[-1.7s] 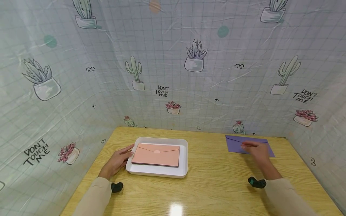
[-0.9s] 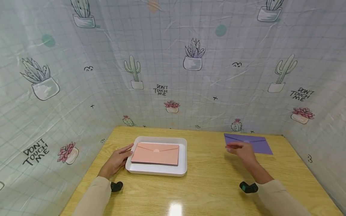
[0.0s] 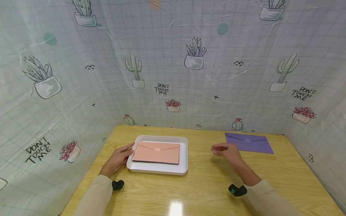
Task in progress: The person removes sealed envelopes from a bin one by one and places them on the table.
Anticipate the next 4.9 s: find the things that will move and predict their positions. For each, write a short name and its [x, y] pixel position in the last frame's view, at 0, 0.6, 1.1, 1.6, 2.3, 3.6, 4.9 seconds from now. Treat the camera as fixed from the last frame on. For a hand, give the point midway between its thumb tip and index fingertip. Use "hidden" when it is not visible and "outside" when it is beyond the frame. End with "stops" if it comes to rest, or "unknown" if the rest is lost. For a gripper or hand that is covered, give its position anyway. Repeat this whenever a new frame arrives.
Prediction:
right hand: [212, 149] [205, 151] [199, 151] [194, 153] [186, 154] [174, 152] [176, 148]

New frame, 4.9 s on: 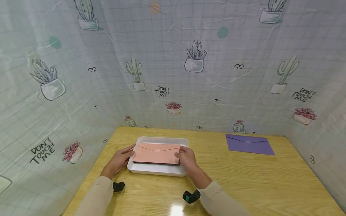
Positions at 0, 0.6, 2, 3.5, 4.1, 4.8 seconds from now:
pink envelope: [157, 153] [156, 152] [162, 149] [182, 142] [190, 140] [197, 139]
right hand: [177, 150] [175, 154] [183, 151] [203, 144] [211, 143] [217, 142]

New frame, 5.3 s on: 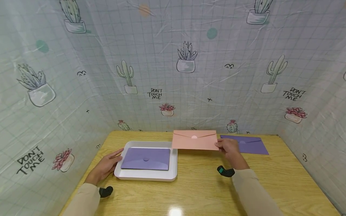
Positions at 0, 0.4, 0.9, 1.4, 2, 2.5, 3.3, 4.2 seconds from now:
pink envelope: [195, 140] [197, 139] [200, 137] [203, 138] [202, 138] [201, 139] stops

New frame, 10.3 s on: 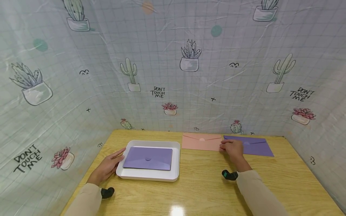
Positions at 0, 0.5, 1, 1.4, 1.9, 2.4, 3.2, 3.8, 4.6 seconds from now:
right hand: [220, 144] [217, 144] [214, 144] [211, 144] [205, 146] [201, 149] [194, 154] [187, 156] [180, 159]

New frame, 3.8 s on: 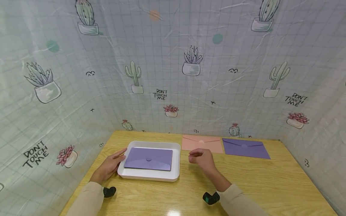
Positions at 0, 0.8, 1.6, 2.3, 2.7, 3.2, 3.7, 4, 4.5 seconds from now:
right hand: [188, 157] [181, 159] [171, 160] [166, 160] [165, 158] [166, 156] stops

